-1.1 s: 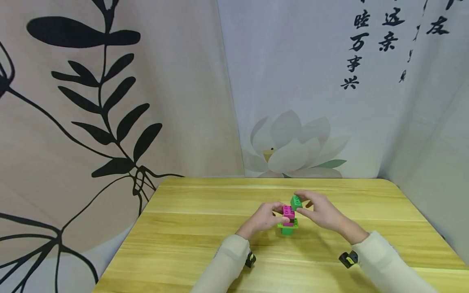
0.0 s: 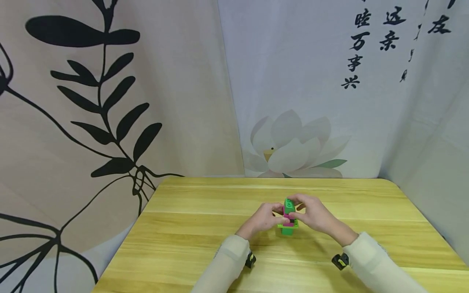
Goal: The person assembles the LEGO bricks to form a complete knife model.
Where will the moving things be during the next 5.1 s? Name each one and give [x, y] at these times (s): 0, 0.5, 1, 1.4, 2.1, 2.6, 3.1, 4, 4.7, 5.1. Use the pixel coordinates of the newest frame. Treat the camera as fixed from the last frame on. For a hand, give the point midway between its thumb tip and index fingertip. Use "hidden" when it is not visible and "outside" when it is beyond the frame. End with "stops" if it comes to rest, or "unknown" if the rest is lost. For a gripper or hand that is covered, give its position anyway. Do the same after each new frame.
small green sloped LEGO brick: [289, 206] [289, 205] [289, 205] [289, 206] [289, 207] [289, 207] [289, 207] [289, 208] [285, 202] [284, 197]
left hand: [286, 215] [286, 215] [286, 216] [286, 215] [286, 216] [286, 215] [286, 217] [283, 221] [279, 221] [277, 215]

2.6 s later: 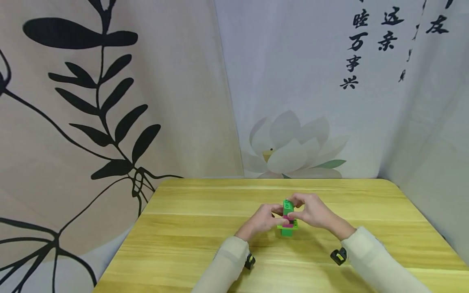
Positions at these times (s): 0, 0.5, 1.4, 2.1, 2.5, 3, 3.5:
small green sloped LEGO brick: [288, 208] [288, 208] [288, 209] [284, 203] [283, 198] [282, 197] [281, 200]
left hand: [286, 216] [286, 217] [282, 222] [278, 222] [277, 216] [277, 219] [277, 224]

